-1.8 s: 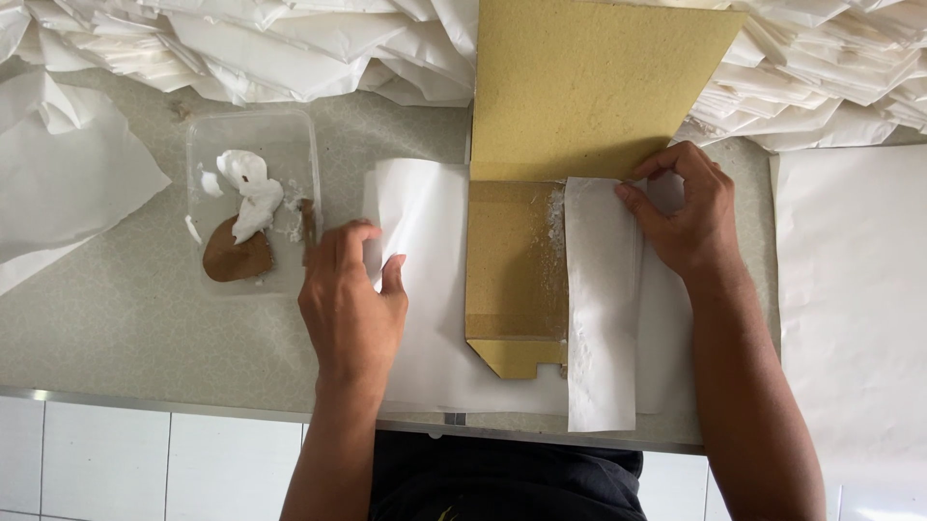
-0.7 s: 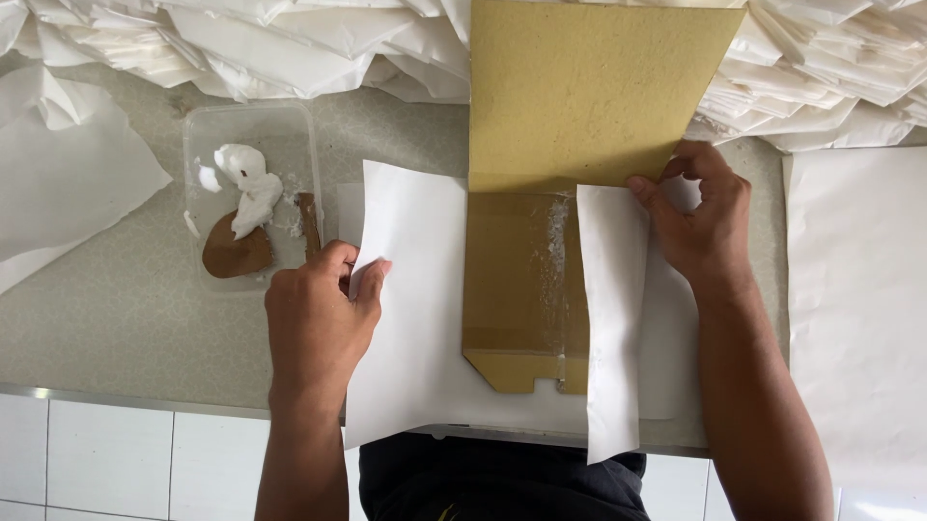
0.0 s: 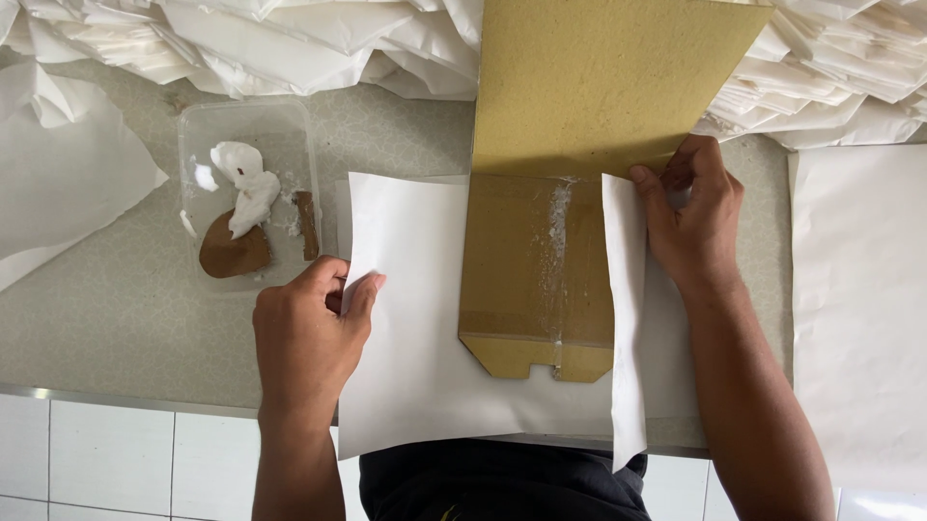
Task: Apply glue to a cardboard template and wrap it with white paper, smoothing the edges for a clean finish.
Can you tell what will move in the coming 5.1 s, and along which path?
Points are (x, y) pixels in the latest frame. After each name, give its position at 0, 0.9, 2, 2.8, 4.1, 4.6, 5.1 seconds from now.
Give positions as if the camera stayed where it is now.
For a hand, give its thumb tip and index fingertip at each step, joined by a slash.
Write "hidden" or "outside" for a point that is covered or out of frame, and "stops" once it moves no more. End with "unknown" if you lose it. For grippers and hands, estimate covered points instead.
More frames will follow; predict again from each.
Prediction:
yellow cardboard template: (558, 174) (555, 174) (560, 176) (558, 166) (556, 162) (560, 132) (563, 119)
white wrapping paper sheet: (449, 316) (443, 322) (446, 319) (574, 313) (502, 330) (568, 326) (572, 323)
left hand: (371, 280)/(351, 280) (415, 267)/(404, 281) (380, 262)/(364, 292) (448, 277)/(431, 305) (529, 271)/(512, 305) (564, 270)/(546, 292) (555, 260)/(537, 285)
right hand: (634, 165)/(670, 166) (644, 166)/(680, 127) (639, 202)/(622, 180) (592, 192)/(611, 189) (585, 200)/(612, 186) stops

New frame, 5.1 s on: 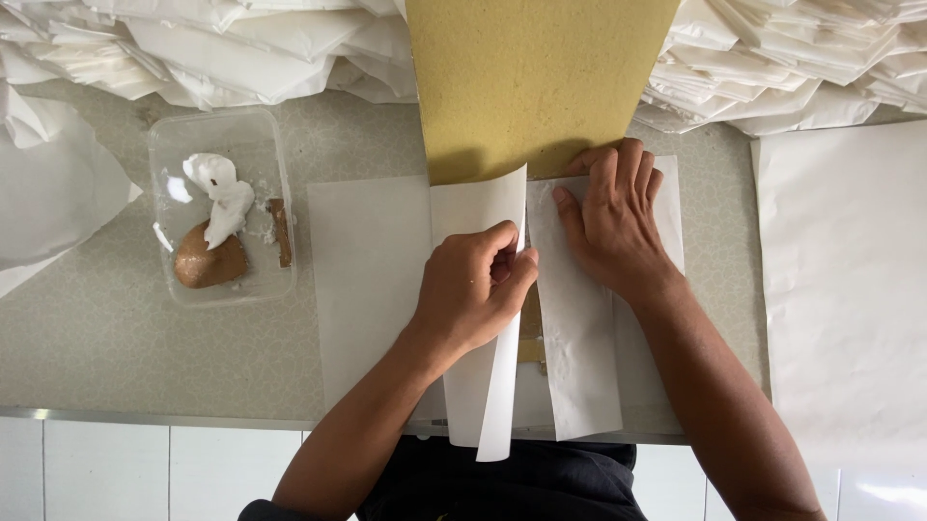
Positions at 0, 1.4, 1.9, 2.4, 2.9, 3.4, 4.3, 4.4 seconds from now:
yellow cardboard template: (530, 116) (534, 100) stops
white wrapping paper sheet: (550, 316) (528, 315) (525, 319) (522, 317) (521, 317) (524, 317) stops
right hand: (560, 196)/(580, 176) (559, 185)/(580, 171) (553, 188)/(577, 167) (584, 269)/(583, 207) (548, 352)/(562, 223) (563, 306)/(580, 205) (560, 314)/(578, 208) (560, 315)/(579, 207)

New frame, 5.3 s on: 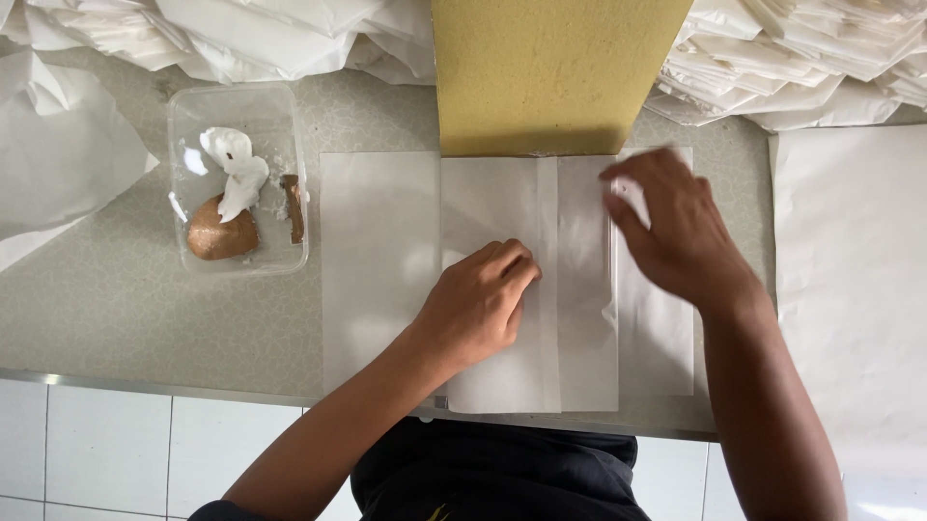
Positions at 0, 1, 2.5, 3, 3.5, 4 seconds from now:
yellow cardboard template: (545, 84) (549, 75) (548, 78) (559, 74) (531, 200) (539, 201)
white wrapping paper sheet: (533, 289) (538, 290) (538, 293) (534, 277) (529, 351) (538, 361)
left hand: (504, 288)/(527, 282) (537, 231)/(551, 185) (554, 250)/(571, 210) (457, 155)/(463, 165) (463, 166)/(461, 166) (521, 192)/(511, 184)
right hand: (609, 194)/(604, 182) (615, 125)/(625, 126) (615, 130)/(625, 127) (635, 138)/(643, 118) (675, 109)/(648, 146) (614, 146)/(634, 112)

